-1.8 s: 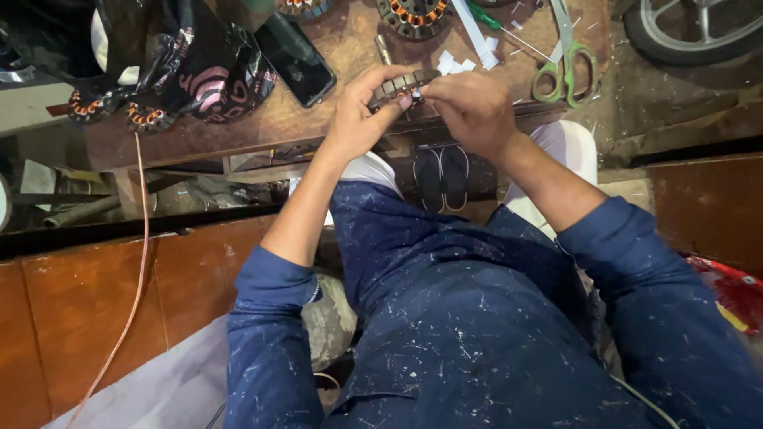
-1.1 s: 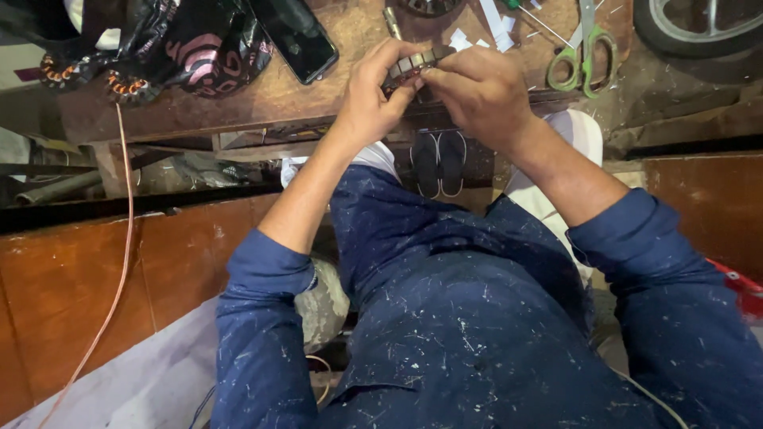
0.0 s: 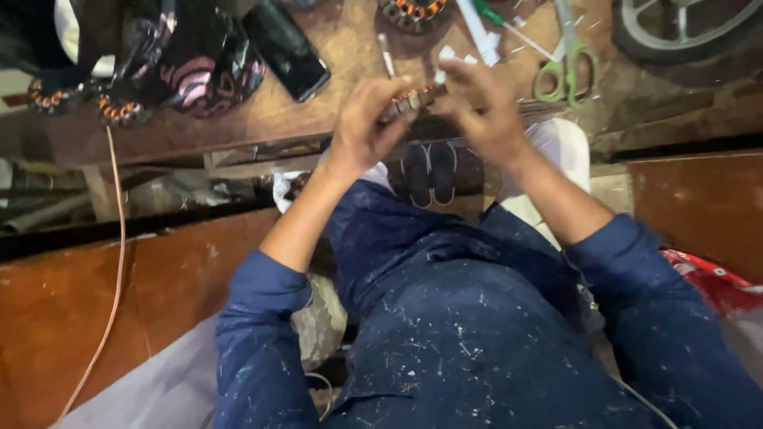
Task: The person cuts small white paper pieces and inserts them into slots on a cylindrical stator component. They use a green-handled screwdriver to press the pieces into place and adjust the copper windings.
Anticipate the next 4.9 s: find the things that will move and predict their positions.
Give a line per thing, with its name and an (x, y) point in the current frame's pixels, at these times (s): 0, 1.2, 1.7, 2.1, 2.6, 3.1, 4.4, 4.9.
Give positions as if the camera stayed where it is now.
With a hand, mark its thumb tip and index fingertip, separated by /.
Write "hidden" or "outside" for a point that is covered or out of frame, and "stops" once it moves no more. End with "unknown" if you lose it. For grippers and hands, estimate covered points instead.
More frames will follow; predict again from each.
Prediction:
copper-wound stator with metal shaft: (409, 100) (400, 79) (405, 82) (405, 82) (409, 81) (407, 84) (405, 89) (405, 82)
green-handled screwdriver: (505, 25) (455, 87) (478, 34) (485, 40) (483, 43) outside (495, 31) (495, 31)
left hand: (410, 116)/(402, 82) (402, 90)/(400, 65) (405, 94)/(406, 64) (405, 94)/(407, 65) (408, 93)/(410, 65) (406, 93)/(404, 66) (408, 102)/(404, 74) (404, 96)/(402, 74)
right hand: (448, 102)/(448, 68) (425, 79)/(436, 74) (446, 59)/(460, 41) (450, 59)/(464, 43) (446, 57)/(460, 46) (489, 14)/outside (429, 103)/(428, 96) (427, 98)/(420, 92)

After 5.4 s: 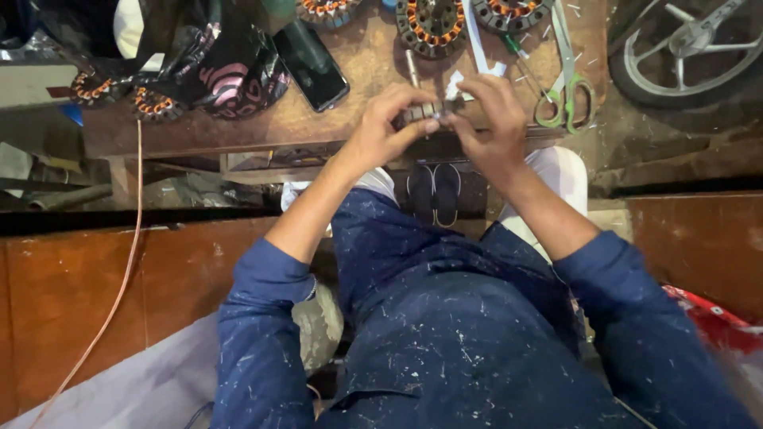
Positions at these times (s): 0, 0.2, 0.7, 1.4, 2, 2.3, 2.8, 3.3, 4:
copper-wound stator with metal shaft: (424, 113) (433, 129) (431, 127) (435, 135) (421, 90) (425, 92) (423, 93) stops
green-handled screwdriver: (521, 56) (521, 56) (521, 56) (521, 56) (515, 67) (529, 64) (479, 75) (471, 75) (467, 86)
left hand: (434, 124)/(432, 97) (428, 146)/(427, 114) (430, 143)/(422, 116) (427, 158)/(431, 123) (422, 94)/(413, 77) (428, 103)/(416, 77) (423, 102)/(419, 77) stops
right hand: (457, 112)/(464, 86) (454, 141)/(446, 109) (454, 140)/(447, 110) (434, 124)/(434, 129) (520, 84)/(528, 78) (490, 73)/(488, 70) (449, 84)/(468, 67) (443, 83)/(460, 73) (442, 86)/(456, 83)

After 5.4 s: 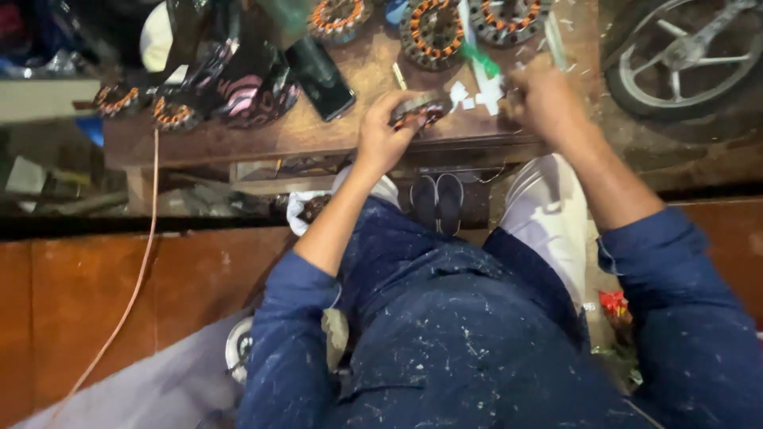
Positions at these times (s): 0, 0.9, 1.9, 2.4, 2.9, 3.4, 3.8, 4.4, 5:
copper-wound stator with metal shaft: (420, 111) (418, 118) (420, 112) (427, 139) (423, 150) (427, 127) (429, 113) (414, 119) (417, 117)
green-handled screwdriver: (494, 73) (501, 81) (501, 81) (501, 81) (501, 81) (501, 81) (501, 81) (504, 84) (486, 88)
left hand: (417, 119)/(414, 97) (418, 127)/(418, 108) (421, 125)/(421, 107) (421, 154)/(425, 129) (420, 162)/(414, 134) (422, 140)/(427, 114) (422, 129)/(426, 105) (413, 124)/(401, 101) (419, 120)/(416, 100)
right hand: (505, 100)/(506, 85) (438, 132)/(437, 125) (434, 122)/(429, 116) (444, 146)/(439, 115) (437, 155)/(433, 131) (430, 135)/(431, 113) (432, 122)/(436, 105) (482, 89)/(490, 69) (457, 97)/(474, 74)

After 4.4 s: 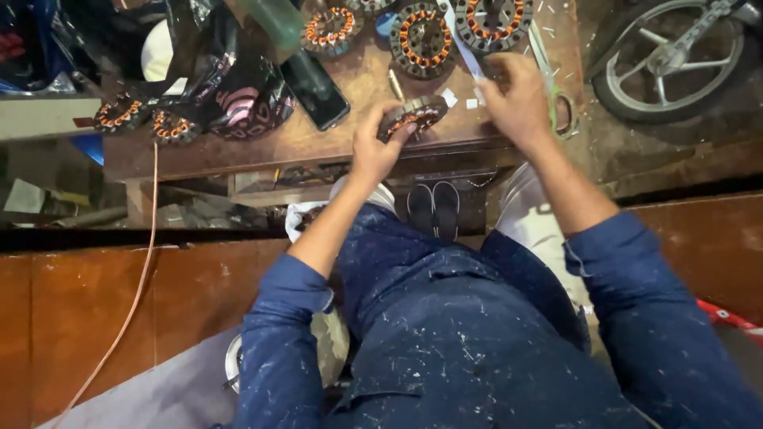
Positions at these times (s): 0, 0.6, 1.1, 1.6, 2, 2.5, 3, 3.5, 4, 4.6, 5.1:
green-handled screwdriver: (501, 77) (481, 81) (460, 110) (464, 71) (421, 110) (496, 66) (496, 77) stops
small white paper piece: hidden hidden hidden hidden hidden hidden hidden (443, 95) (446, 97) (426, 118) (417, 115)
left hand: (412, 121)/(399, 99) (418, 117)/(414, 97) (417, 122)/(418, 104) (416, 122)/(418, 97) (420, 119)/(420, 98) (399, 123)/(393, 102) (407, 121)/(404, 98) (405, 126)/(402, 104) (410, 127)/(408, 104) stops
right hand: (479, 84)/(486, 64) (454, 92)/(470, 69) (440, 111)/(448, 107) (448, 90)/(455, 77) (428, 116)/(431, 108) (491, 97)/(488, 87) (468, 128)/(467, 120) (460, 103)/(443, 84) (454, 92)/(445, 82) (432, 125)/(429, 119) (433, 126)/(422, 118)

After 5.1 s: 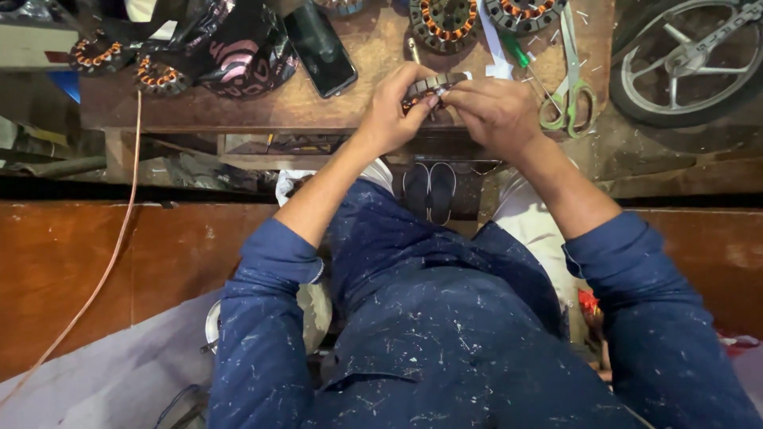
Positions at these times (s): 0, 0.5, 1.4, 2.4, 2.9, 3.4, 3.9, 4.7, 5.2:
copper-wound stator with metal shaft: (433, 88) (433, 85) (445, 115) (444, 98) (432, 86) (442, 85) (436, 85) (438, 84) (409, 97)
green-handled screwdriver: (525, 64) (525, 64) (525, 64) (525, 64) (531, 60) (537, 56) (493, 78) (437, 113) (524, 53)
left hand: (432, 98)/(431, 80) (434, 99)/(435, 78) (439, 134)/(442, 106) (446, 107)/(453, 79) (432, 99)/(418, 66) (438, 95)/(437, 67) (445, 99)/(442, 72) (439, 101)/(447, 71) (410, 110)/(407, 81)
right hand: (455, 106)/(445, 95) (451, 103)/(443, 91) (466, 129)/(465, 98) (462, 97)/(473, 69) (506, 67)/(512, 47) (510, 62)/(524, 46) (465, 81)/(483, 71) (458, 106)/(447, 97) (509, 94)/(510, 67)

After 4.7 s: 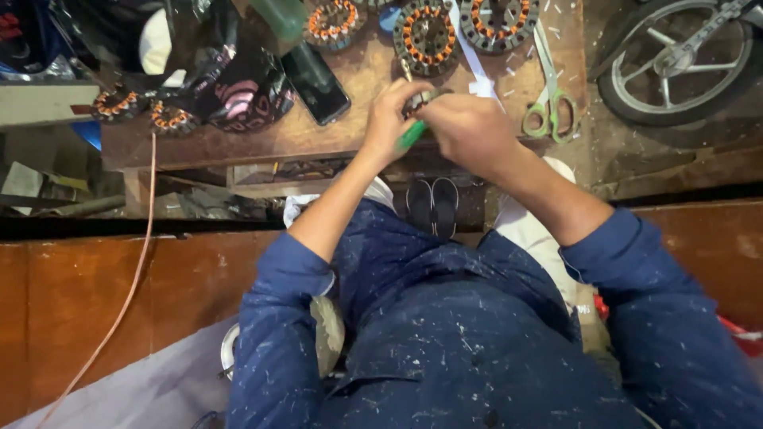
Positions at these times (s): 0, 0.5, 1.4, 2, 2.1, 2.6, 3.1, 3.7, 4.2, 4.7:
copper-wound stator with metal shaft: (421, 101) (396, 116) (420, 105) (420, 104) (421, 104) (421, 102) (425, 129) (427, 139) (429, 115) (431, 103)
green-handled screwdriver: (417, 126) (498, 67) (504, 73) stops
left hand: (423, 116)/(428, 89) (397, 127)/(393, 101) (422, 116)/(421, 98) (422, 114)/(421, 99) (423, 115)/(422, 98) (423, 116)/(423, 98) (419, 140)/(423, 117) (423, 154)/(421, 126) (430, 130)/(433, 103) (425, 119)/(431, 94)
right hand: (437, 118)/(426, 111) (489, 105)/(487, 81) (442, 118)/(437, 112) (444, 114)/(437, 107) (443, 116)/(436, 108) (439, 119)/(427, 110) (447, 135)/(440, 103) (446, 145)/(435, 121) (444, 129)/(440, 101) (439, 113)/(441, 92)

